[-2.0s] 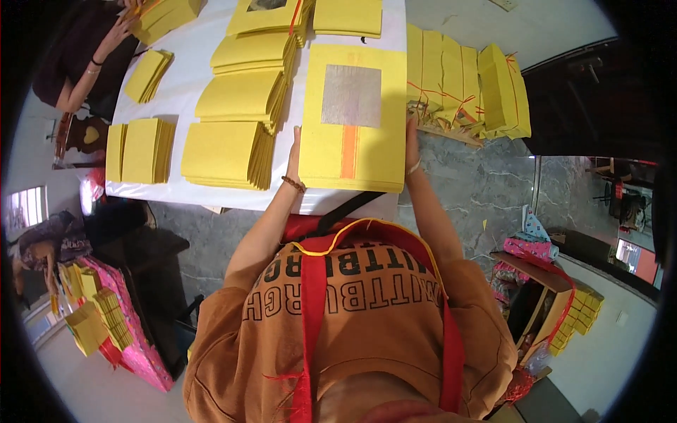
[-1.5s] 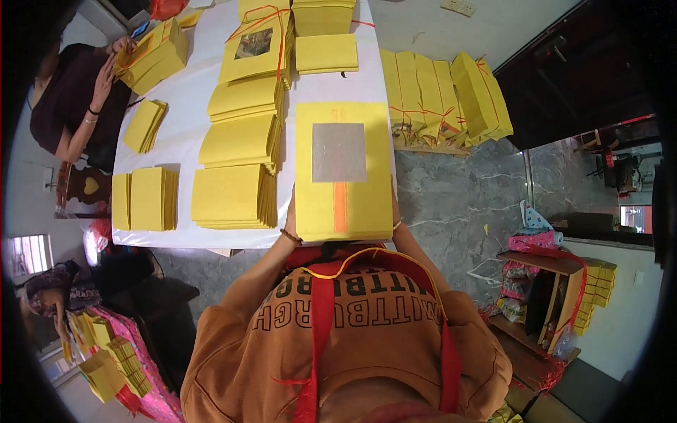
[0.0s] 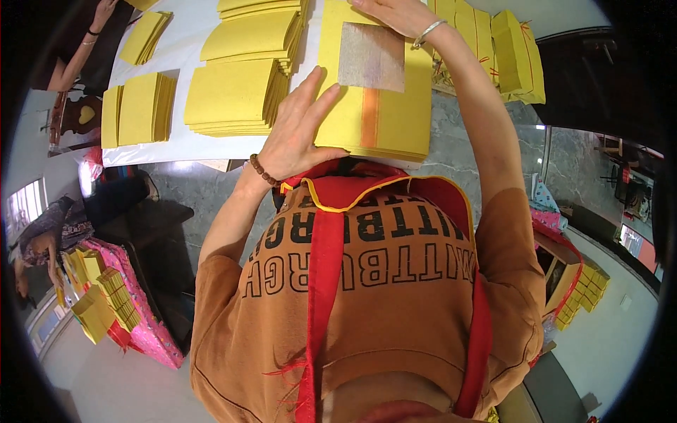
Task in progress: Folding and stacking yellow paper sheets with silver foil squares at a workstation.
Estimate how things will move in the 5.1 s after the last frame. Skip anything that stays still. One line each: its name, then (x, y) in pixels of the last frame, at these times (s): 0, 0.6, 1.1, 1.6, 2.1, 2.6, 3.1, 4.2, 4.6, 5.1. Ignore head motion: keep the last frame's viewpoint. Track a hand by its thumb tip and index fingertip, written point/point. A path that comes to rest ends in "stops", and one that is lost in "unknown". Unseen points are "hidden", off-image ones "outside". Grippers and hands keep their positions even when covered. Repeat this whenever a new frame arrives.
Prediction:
left hand: (344, 157)/(337, 84) (346, 155)/(326, 77) (297, 71)/(316, 63) (311, 84)/(334, 86) unknown
right hand: (355, 1)/outside (356, 8)/(370, 10) (448, 64)/(434, 41) (401, 107)/(408, 88) (449, 35)/(441, 13) (460, 84)/(458, 63) (427, 132)/(424, 100) (446, 134)/(405, 123) (435, 147)/(406, 120) (410, 147)/(408, 116)

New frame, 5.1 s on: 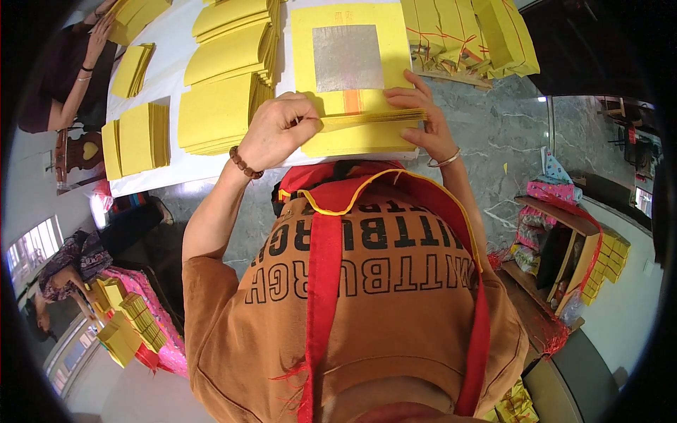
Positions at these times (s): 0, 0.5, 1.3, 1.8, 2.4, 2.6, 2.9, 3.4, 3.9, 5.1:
batch of yellow paper sheets with silver foil: (350, 69) (351, 68) (350, 68) (351, 68) (350, 68) (351, 68) (351, 69) (358, 91) (359, 91) (358, 84)
left hand: (313, 123)/(309, 125) (315, 123)/(310, 125) (315, 123)/(312, 126) (314, 126)/(311, 129) (314, 124)/(310, 128) (314, 123)/(311, 126) (316, 119)/(326, 90) (306, 118)/(327, 98) (312, 97)/(313, 94) (303, 88)/(306, 81)
right hand: (397, 136)/(390, 104) (412, 118)/(391, 102) (435, 112)/(391, 97) (441, 108)/(392, 93) (409, 134)/(393, 96) (392, 120)/(388, 98) (397, 111)/(392, 96) (411, 116)/(404, 99) (393, 111)/(390, 100) (397, 84)/(401, 66)

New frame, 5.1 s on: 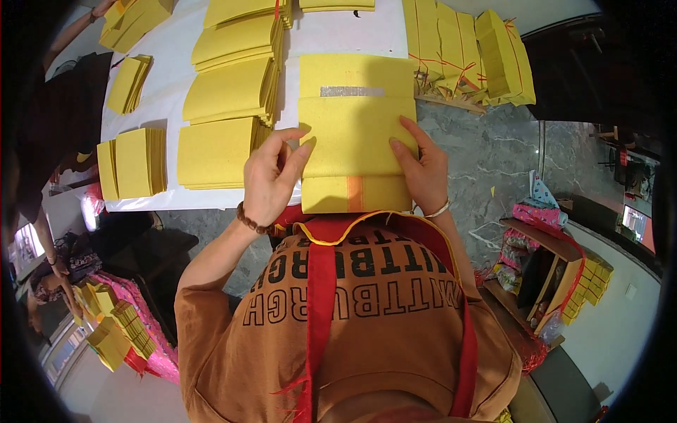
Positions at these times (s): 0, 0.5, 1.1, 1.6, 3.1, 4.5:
batch of yellow paper sheets with silver foil: (358, 136) (356, 136) (353, 134) (357, 129) outside hidden
left hand: (305, 147)/(308, 137) (379, 173)/(381, 125) (332, 143)/(332, 105) (357, 178)/(355, 121) (373, 170)/(376, 128) (330, 145)/(332, 112)
right hand: (396, 142)/(401, 121) (392, 151)/(398, 127) (334, 171)/(338, 127) (345, 165)/(350, 120) outside (387, 152)/(383, 139)

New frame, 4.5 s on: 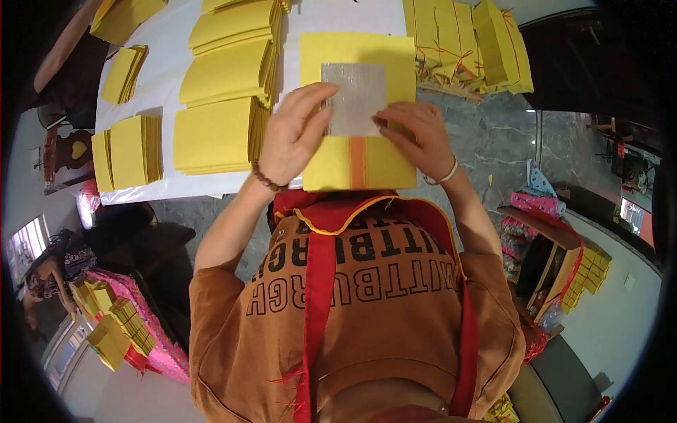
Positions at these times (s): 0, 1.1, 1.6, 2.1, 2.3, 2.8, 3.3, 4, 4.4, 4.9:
batch of yellow paper sheets with silver foil: (357, 109) (358, 110) (366, 143) (368, 126) (366, 126) (363, 126) stops
left hand: (332, 122)/(334, 90) (321, 146)/(319, 135) (307, 156)/(325, 145) (320, 138)/(311, 149) (315, 139)/(311, 122) (321, 139)/(305, 101) (377, 154)/(391, 114) (356, 141)/(360, 105) (355, 166)/(359, 114) (358, 160)/(372, 131)
right hand: (389, 131)/(385, 118) (389, 140)/(384, 124) (409, 170)/(399, 156) (404, 138)/(409, 114) (400, 139)/(408, 111) (397, 133)/(400, 112) (396, 131)/(399, 110) (347, 160)/(359, 116) (348, 156)/(355, 117) (386, 155)/(385, 125)

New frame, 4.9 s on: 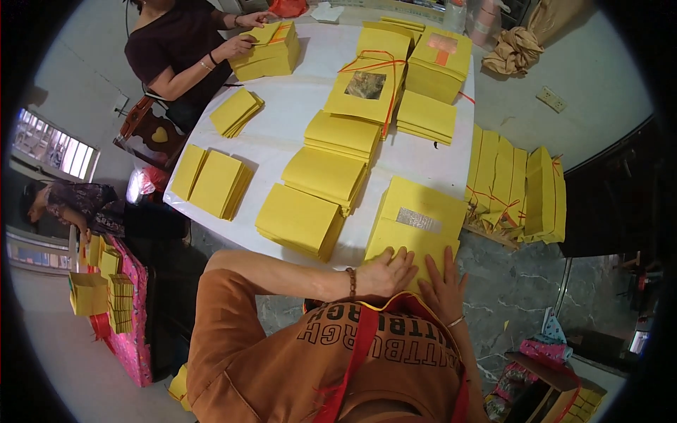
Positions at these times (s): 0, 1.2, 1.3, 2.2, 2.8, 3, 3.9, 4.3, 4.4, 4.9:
batch of yellow paper sheets with silver foil: (410, 254) (424, 115) (426, 114) (429, 114) hidden hidden hidden hidden hidden hidden
batch of yellow paper sheets with silver foil: (424, 206) (424, 206) (424, 206) (424, 206) (424, 206) (424, 206) (415, 251) stops
left hand: (398, 281)/(416, 262) (412, 279)/(426, 248) (412, 280)/(427, 248) (413, 280)/(425, 251) (377, 292)/(391, 262) (374, 299)/(389, 271) (376, 274)/(377, 272) (375, 263)/(375, 266) stops
right hand: (420, 283)/(427, 260) (439, 125)/(440, 115) (440, 126)/(441, 116) (431, 134)/(418, 112) (431, 255)/(430, 245) (431, 255)/(430, 247) (433, 251)/(431, 244) (427, 280)/(426, 246) stops

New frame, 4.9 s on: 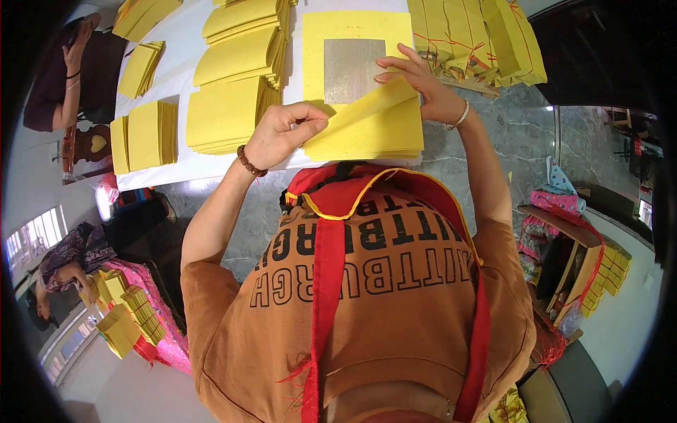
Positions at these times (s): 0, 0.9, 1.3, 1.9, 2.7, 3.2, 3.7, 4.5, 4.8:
left hand: (321, 123)/(325, 126) (336, 129)/(337, 126) (338, 137)/(337, 133) (340, 149)/(351, 129) (330, 121)/(330, 120) (328, 116)/(326, 118) (322, 127)/(333, 90) (318, 107)/(310, 107) (316, 99)/(300, 69)
right hand: (401, 118)/(379, 79) (397, 116)/(379, 80) (396, 111)/(379, 79) (393, 102)/(381, 75) unknown

